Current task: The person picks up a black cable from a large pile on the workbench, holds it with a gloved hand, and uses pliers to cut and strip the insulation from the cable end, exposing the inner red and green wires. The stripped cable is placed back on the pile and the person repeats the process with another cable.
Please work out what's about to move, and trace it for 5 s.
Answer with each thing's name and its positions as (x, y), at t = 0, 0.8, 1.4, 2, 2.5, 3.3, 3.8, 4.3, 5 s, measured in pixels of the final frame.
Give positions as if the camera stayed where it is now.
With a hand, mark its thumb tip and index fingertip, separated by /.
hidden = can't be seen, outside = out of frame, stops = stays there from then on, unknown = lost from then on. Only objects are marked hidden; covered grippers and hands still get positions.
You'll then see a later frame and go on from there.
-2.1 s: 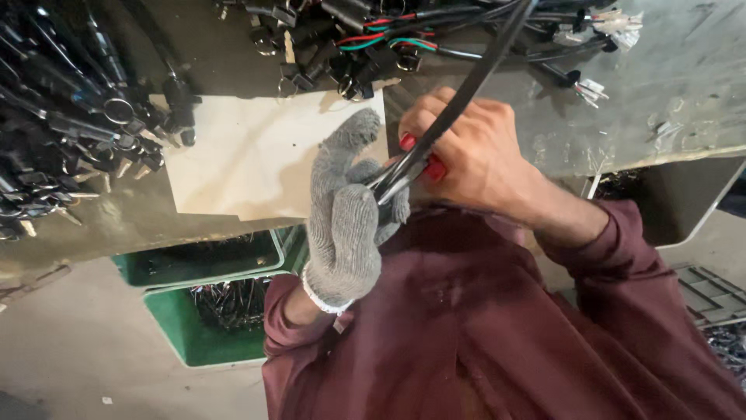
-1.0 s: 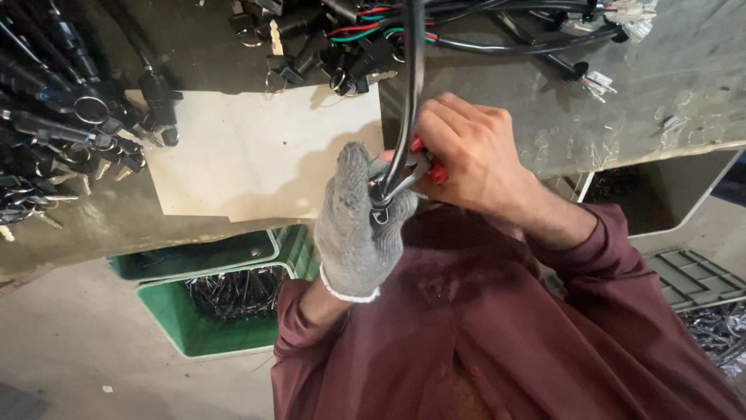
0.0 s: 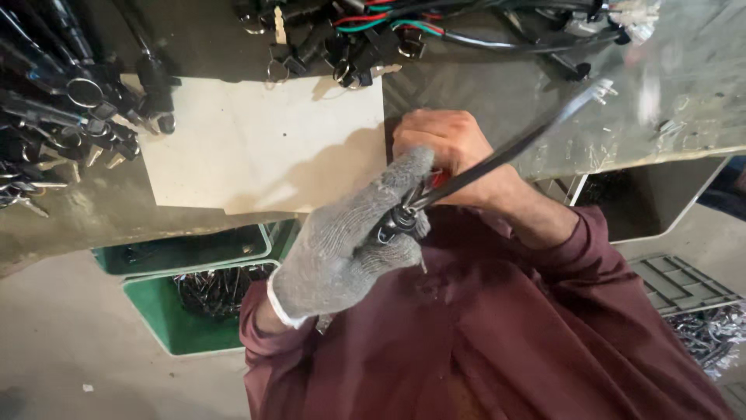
red and yellow pliers: (432, 183) (447, 100) stops
black cable with key switch: hidden hidden (445, 98) (356, 223) (350, 185) (421, 74) (313, 145) (254, 200) (251, 204)
left hand: (416, 252)/(414, 162) (343, 103)/(284, 24) (338, 206)/(332, 170) (322, 174)/(330, 149) (345, 195)/(369, 191) (375, 141)/(390, 109) (376, 145)/(367, 120) (406, 170)/(391, 144) (387, 176)/(381, 155)
right hand: (402, 193)/(411, 159) (388, 21)/outside (459, 130)/(434, 108) (378, 237)/(386, 212) (387, 205)/(376, 167) (615, 77)/outside (416, 166)/(428, 115) (407, 183)/(409, 126) (396, 180)/(390, 139)

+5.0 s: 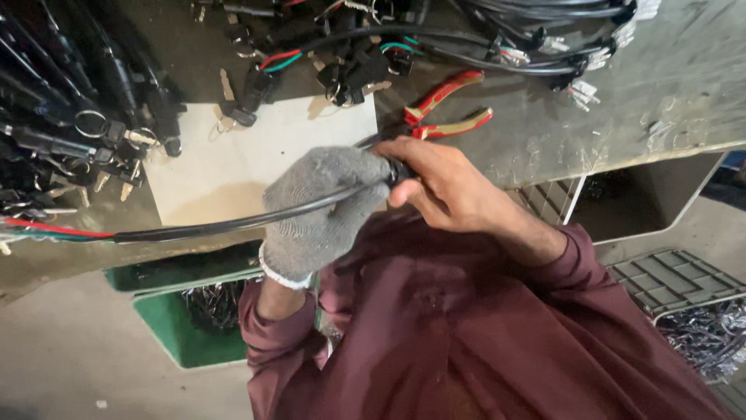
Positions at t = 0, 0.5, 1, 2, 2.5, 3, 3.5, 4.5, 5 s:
red and yellow pliers: (429, 120) (429, 120) (429, 120) (417, 126) (411, 175) (400, 173) (414, 180) (403, 128) (417, 118)
black cable with key switch: (251, 220) (248, 176) (253, 202) (204, 85) (433, 94) (365, 96) (416, 102) hidden hidden
black cable with key switch: (379, 30) (379, 30) (379, 30) (379, 30) (379, 30) (379, 30) (379, 30) (379, 30) (403, 61)
left hand: (381, 187)/(374, 168) (383, 185)/(371, 163) (389, 203)/(396, 160) (332, 180)/(329, 150) (359, 200)/(360, 157) (399, 212)/(339, 155) (376, 192)/(330, 167) (152, 172)/(66, 140) (308, 99)/(287, 65)
right hand: (391, 190)/(383, 151) (388, 188)/(382, 158) (394, 192)/(386, 189) (416, 154)/(435, 101) (387, 182)/(409, 142) (399, 179)/(394, 142) (414, 180)/(425, 156) (380, 136)/(396, 69) (410, 71)/(410, 53)

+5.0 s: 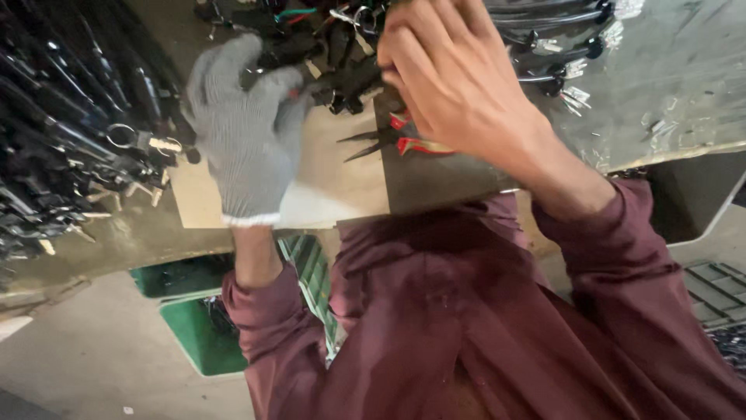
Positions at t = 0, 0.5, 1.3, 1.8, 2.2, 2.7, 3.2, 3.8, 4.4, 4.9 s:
red and yellow pliers: (399, 138) (399, 138) (399, 138) (399, 138) (399, 138) (399, 138) (399, 138) (399, 138) (399, 138) (418, 128)
black cable with key switch: (395, 72) (420, 104) (411, 182) (484, 225) (306, 153) (268, 216) (243, 171) (295, 114) (317, 99) (342, 97)
left hand: (311, 110)/(290, 80) (392, 203)/(392, 181) (425, 257)/(392, 184) (457, 243)/(444, 205) (344, 205)/(360, 183) (365, 192)/(350, 167) (380, 172)/(351, 155) (411, 203)/(401, 153) (384, 183)/(391, 170) (347, 189)/(357, 173)
right hand: (402, 81)/(400, 64) (421, 129)/(398, 142) (431, 230)/(432, 191) outside/(684, 253) (379, 194)/(374, 164) (395, 192)/(382, 142) (400, 183)/(383, 146) (398, 189)/(387, 187) (396, 186)/(397, 147) (411, 168)/(428, 118)

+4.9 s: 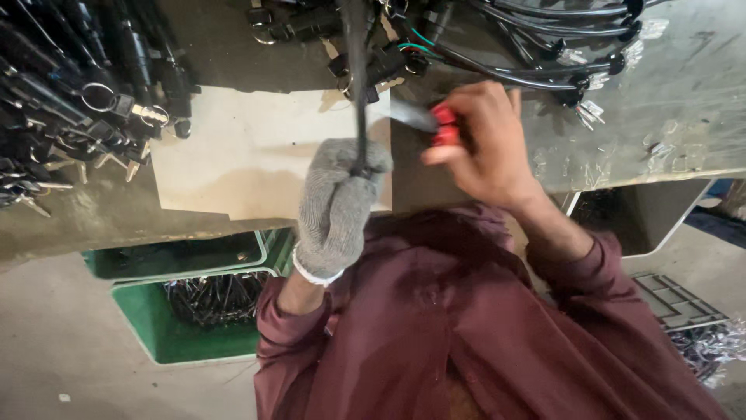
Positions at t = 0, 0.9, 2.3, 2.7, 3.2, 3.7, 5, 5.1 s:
red and yellow pliers: (434, 124) (416, 174) (407, 162) (437, 142) stops
black cable with key switch: (359, 82) (402, 98) (422, 93) hidden hidden hidden hidden hidden
black cable with key switch: hidden hidden hidden hidden (502, 90) (501, 148) (435, 235) (381, 222)
left hand: (356, 181)/(365, 165) (400, 212)/(349, 151) (381, 190)/(351, 134) (150, 129)/(46, 104) (441, 138)/(377, 31) (377, 19)/outside (392, 191)/(407, 157) (329, 213)/(340, 179)
right hand: (414, 164)/(436, 114) (406, 184)/(409, 146) (400, 177)/(410, 151) (424, 109)/(450, 61) (513, 92)/(520, 81) (495, 154)/(508, 144) (417, 286)/(418, 268) (405, 251)/(410, 230)

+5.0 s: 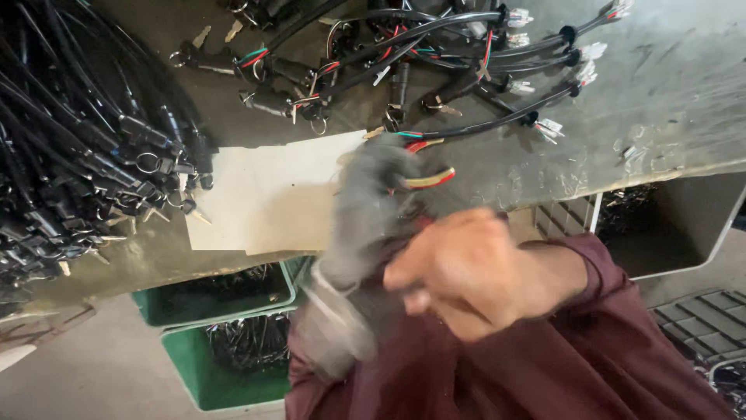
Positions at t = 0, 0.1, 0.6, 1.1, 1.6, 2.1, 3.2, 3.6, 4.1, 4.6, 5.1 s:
red and yellow pliers: (420, 170) (420, 170) (420, 170) (420, 170) (420, 170) (420, 170) (420, 170) (382, 181) (449, 133) (391, 191) (399, 197)
black cable with key switch: (410, 251) (369, 246) (477, 253) (383, 161) (312, 215) (273, 221) (283, 236) (280, 138) (384, 123) (426, 130) (397, 137)
left hand: (376, 217)/(388, 187) (323, 241)/(330, 211) (435, 275)/(450, 260) (386, 199)/(371, 187) (377, 198)/(355, 172) (400, 212)/(380, 195) (401, 266)/(403, 245) (348, 210)/(352, 173) (356, 217)/(370, 186) (368, 236)/(352, 177) (398, 234)/(342, 184)
right hand: (398, 299)/(397, 282) (394, 270)/(395, 251) (465, 305)/(448, 289) (547, 123)/(526, 56) (394, 195)/(394, 150) (417, 203)/(390, 169) (413, 270)/(398, 260) (387, 244)/(397, 178) (423, 179)/(418, 165) (385, 189)/(404, 168) (408, 212)/(412, 177)

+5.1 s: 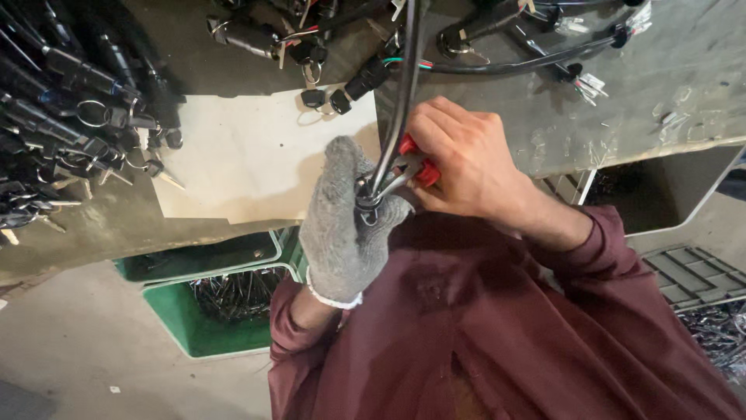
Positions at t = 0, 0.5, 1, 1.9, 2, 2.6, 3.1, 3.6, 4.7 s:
red and yellow pliers: (411, 166) (420, 170) (425, 186) (432, 125) stops
black cable with key switch: (407, 87) (451, 86) (526, 140) hidden hidden hidden hidden hidden hidden
black cable with key switch: (513, 9) hidden hidden outside (584, 1) (429, 98) (382, 209) (493, 252) (277, 209)
left hand: (401, 203)/(338, 145) (369, 185)/(346, 155) (415, 252)/(414, 165) (417, 140)/(388, 78) (456, 161)/(409, 87) (351, 213)/(355, 184) (301, 215)/(339, 160) (495, 285)/(503, 276) (395, 185)/(367, 158)
right hand: (410, 176)/(418, 137) (418, 180)/(424, 146) (396, 183)/(411, 160) (578, 17)/outside (553, 62)/(544, 54) (416, 164)/(382, 182) (379, 228)/(387, 213) (662, 255)/(637, 269) (427, 162)/(401, 123)

